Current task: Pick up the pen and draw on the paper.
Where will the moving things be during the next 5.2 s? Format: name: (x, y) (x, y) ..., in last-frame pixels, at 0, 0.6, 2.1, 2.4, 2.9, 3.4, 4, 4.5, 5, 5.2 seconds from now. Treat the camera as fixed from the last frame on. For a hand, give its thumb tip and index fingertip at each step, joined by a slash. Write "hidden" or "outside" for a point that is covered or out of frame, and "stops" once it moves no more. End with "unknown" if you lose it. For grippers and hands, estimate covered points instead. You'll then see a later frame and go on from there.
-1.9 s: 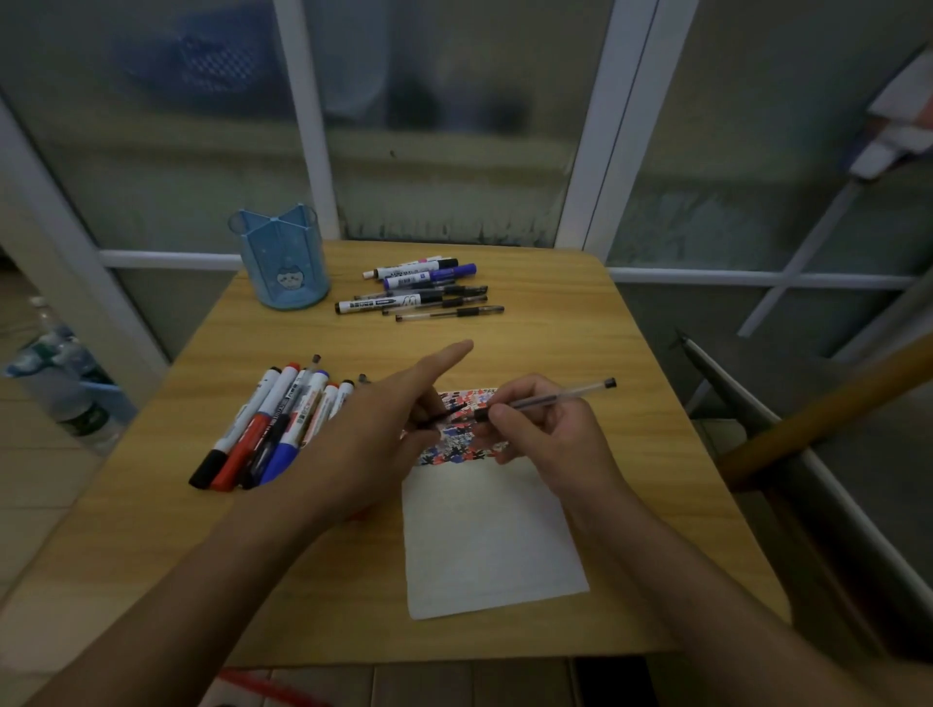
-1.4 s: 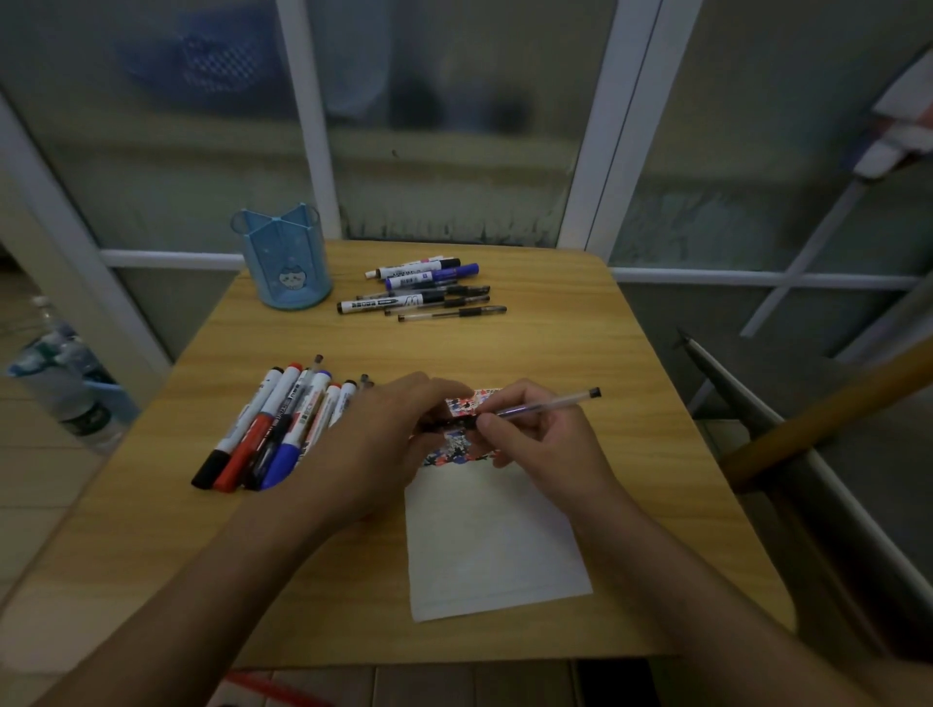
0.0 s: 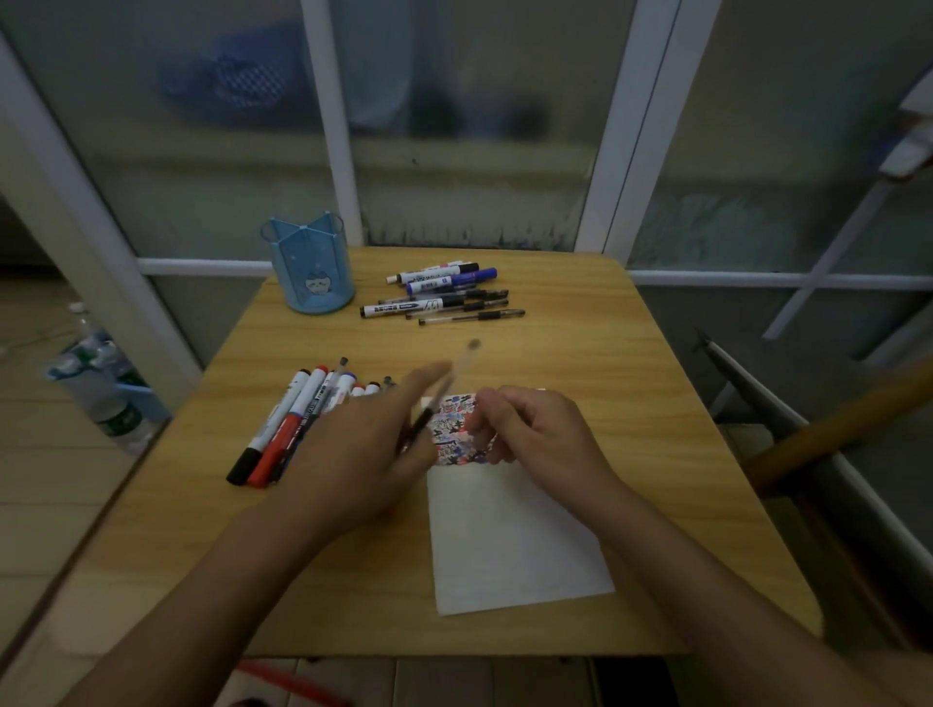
clear gel pen with black grip: (439, 396) (346, 401) hidden hidden (347, 404) stops
clear gel pen with black grip: (472, 316) (472, 316) (463, 317) (467, 327) (494, 379) (532, 381) (528, 378) (601, 391) (619, 410) (614, 411)
left hand: (440, 421)/(452, 349) (361, 410)/(368, 395) (385, 379)/(393, 356) (392, 377)/(399, 353) (479, 422)/(479, 364) (497, 407)/(517, 366) (503, 393)/(514, 378) (489, 488)/(475, 399) stops
right hand: (481, 389)/(470, 427) (495, 394)/(483, 423) (492, 313)/(484, 291) (493, 322)/(487, 315) (506, 401)/(497, 393) (502, 379)/(490, 398) (520, 366)/(497, 402) (551, 394)/(544, 401) (571, 429)/(565, 428) (566, 433)/(561, 434)

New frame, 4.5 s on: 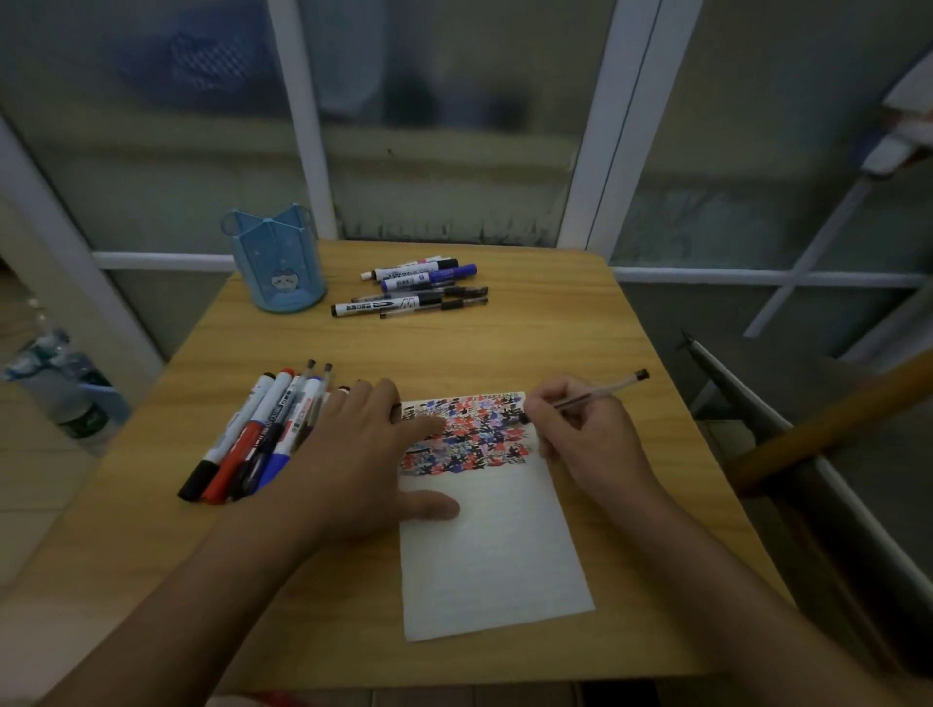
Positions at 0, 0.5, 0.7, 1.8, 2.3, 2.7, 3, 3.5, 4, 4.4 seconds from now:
clear gel pen with black grip: (580, 398) (599, 418) (595, 419) (591, 425) (591, 424) (593, 423) (605, 415) (564, 400) (521, 406) (502, 415)
left hand: (462, 502)/(450, 405) (462, 506)/(449, 408) (465, 507)/(451, 411) (466, 506)/(453, 412) (465, 506)/(453, 413) (466, 507)/(454, 416) (462, 503)/(454, 412) (419, 414)/(449, 313) (431, 427)/(454, 322) (432, 439)/(466, 332)
right hand: (530, 400)/(522, 407) (550, 436)/(544, 435) (545, 440)/(540, 441) (541, 446)/(536, 447) (543, 443)/(538, 445) (545, 446)/(541, 448) (553, 425)/(546, 418) (510, 406)/(516, 405) (471, 417)/(477, 406) (461, 426)/(464, 417)

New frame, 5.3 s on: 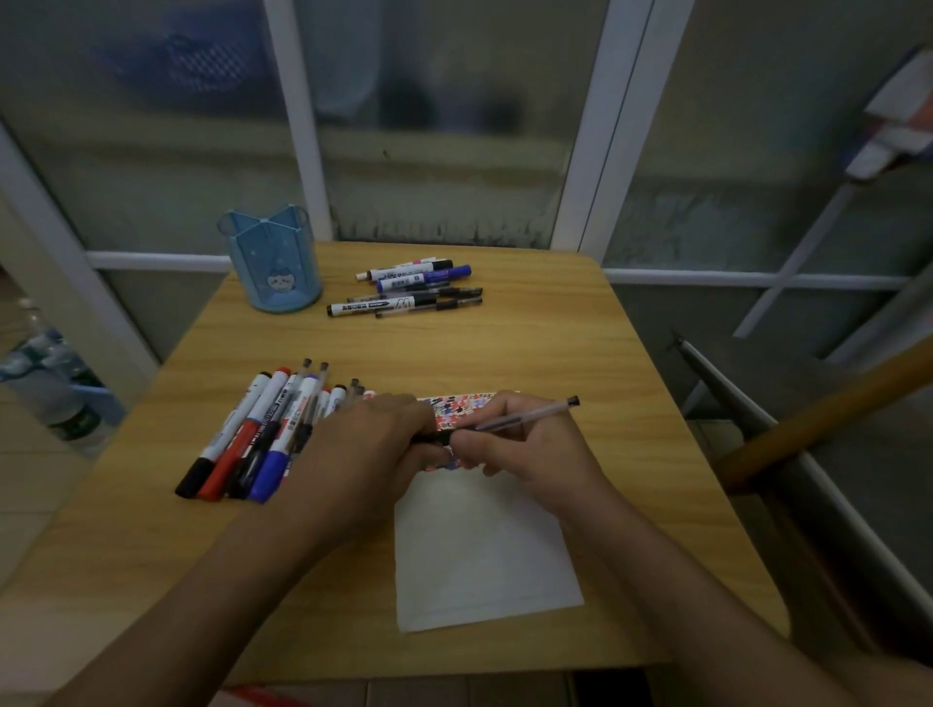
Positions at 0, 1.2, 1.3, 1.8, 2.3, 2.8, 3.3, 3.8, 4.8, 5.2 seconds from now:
clear gel pen with black grip: (496, 424) (342, 446) (343, 446) hidden hidden hidden hidden hidden hidden hidden
clear gel pen with black grip: (429, 308) (429, 308) (429, 308) (429, 308) (429, 308) (429, 308) (423, 308) (435, 328) (482, 403) (482, 401)
white marker with red cap: hidden (365, 459) (365, 459) (383, 457) (377, 456) (382, 457) (397, 458) (397, 448) stops
left hand: (451, 439)/(443, 431) (338, 435)/(339, 440) (340, 431)/(339, 439) (405, 469)/(411, 426) (405, 470)/(405, 426) (389, 437)/(397, 395) (417, 443)/(434, 394) (411, 439)/(424, 396) (446, 426)/(463, 428) (455, 414)/(465, 420)
right hand: (454, 440)/(463, 428) (442, 419)/(451, 452) (443, 421)/(452, 453) (441, 450)/(433, 448) (453, 451)/(446, 443) (474, 408)/(468, 396) (442, 305)/(436, 287) (447, 329)/(447, 323) (468, 387)/(454, 418) (480, 380)/(458, 426)

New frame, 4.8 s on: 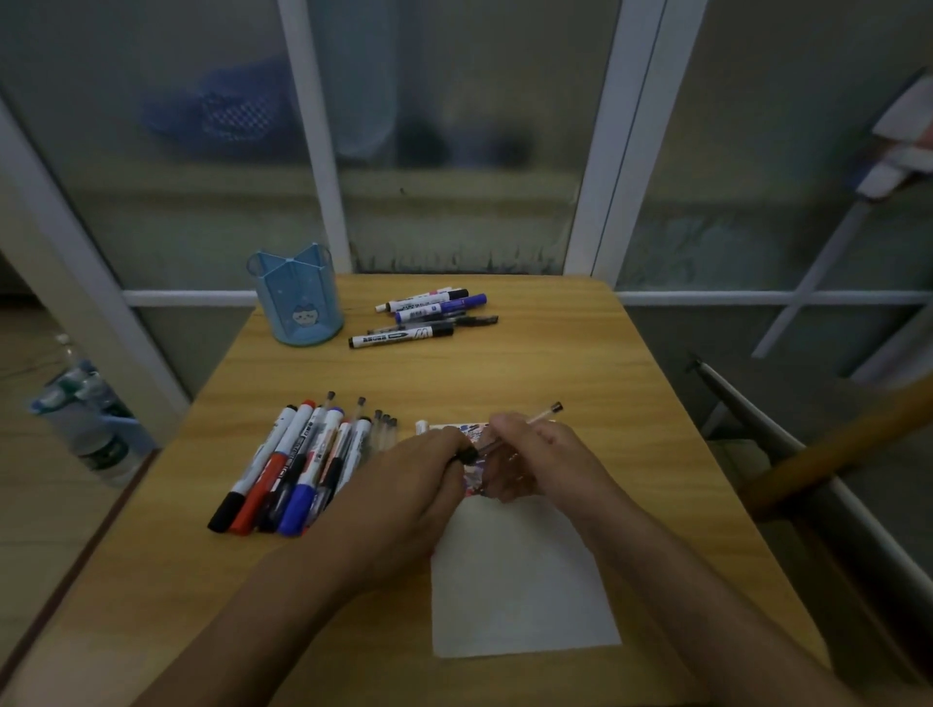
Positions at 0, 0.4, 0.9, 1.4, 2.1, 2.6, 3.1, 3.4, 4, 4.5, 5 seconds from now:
clear gel pen with black grip: (503, 434) (501, 432) (515, 428) (544, 444) (540, 460) (490, 457) stops
left hand: (469, 458)/(485, 460) (478, 447)/(487, 453) (489, 482)/(477, 421) (480, 515)/(461, 437) (476, 518)/(450, 438) (470, 520)/(447, 438) stops
right hand: (489, 418)/(476, 450) (500, 412)/(480, 458) (524, 403)/(497, 441) (516, 439)/(506, 439) (494, 473)/(489, 456) (454, 483)/(444, 472) (457, 485)/(448, 478) stops

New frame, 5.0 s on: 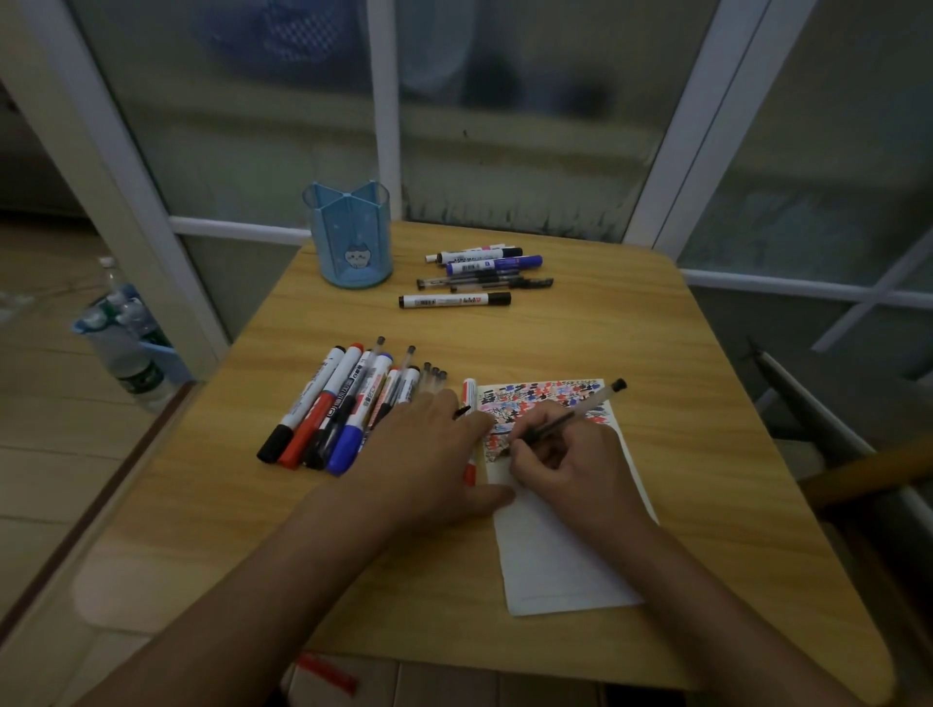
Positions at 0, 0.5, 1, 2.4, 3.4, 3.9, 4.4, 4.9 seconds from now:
clear gel pen with black grip: (561, 418) (582, 411) (599, 412) (565, 421) (461, 383) (433, 445) stops
white marker with red cap: (469, 433) (469, 433) (469, 433) (469, 433) (469, 433) (469, 433) (451, 444) (456, 446)
left hand: (521, 484)/(501, 401) (521, 483)/(503, 400) (511, 441)/(502, 391) (498, 416)/(502, 404) (469, 397)/(497, 351) (428, 397)/(431, 385) (450, 400)/(450, 391) (455, 399)/(460, 381)
right hand: (511, 446)/(507, 441) (528, 421)/(523, 418) (548, 417)/(548, 415) (542, 424)/(540, 422) (549, 398)/(530, 421) (510, 452)/(498, 441) (467, 481)/(452, 421) (473, 475)/(460, 425)

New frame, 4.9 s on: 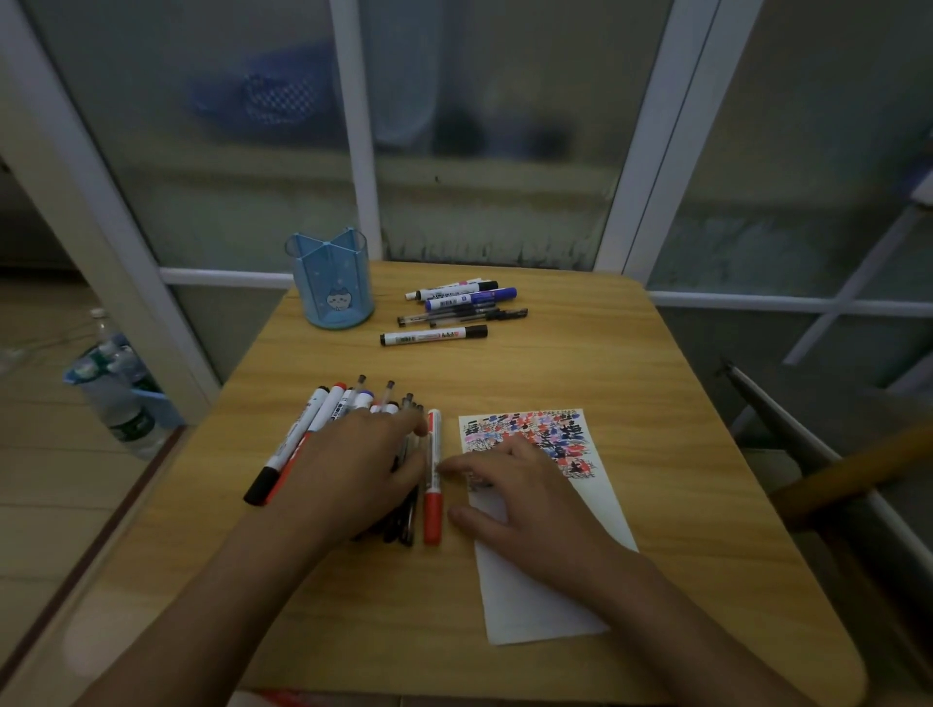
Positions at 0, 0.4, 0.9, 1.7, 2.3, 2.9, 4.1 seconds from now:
white marker with black cap: (434, 335) (434, 335) (434, 335) (430, 332) (478, 352) (572, 425) (579, 410)
left hand: (432, 432)/(438, 415) (430, 431)/(436, 409) (426, 430)/(433, 408) (413, 399)/(420, 356) (465, 402)/(470, 359) (533, 441)/(564, 418) (515, 478)/(498, 403)
right hand: (452, 505)/(439, 456) (453, 499)/(439, 454) (456, 497)/(444, 447) (451, 328)/(444, 306) (486, 366)/(481, 363) (541, 407)/(533, 445) (569, 382)/(531, 414)

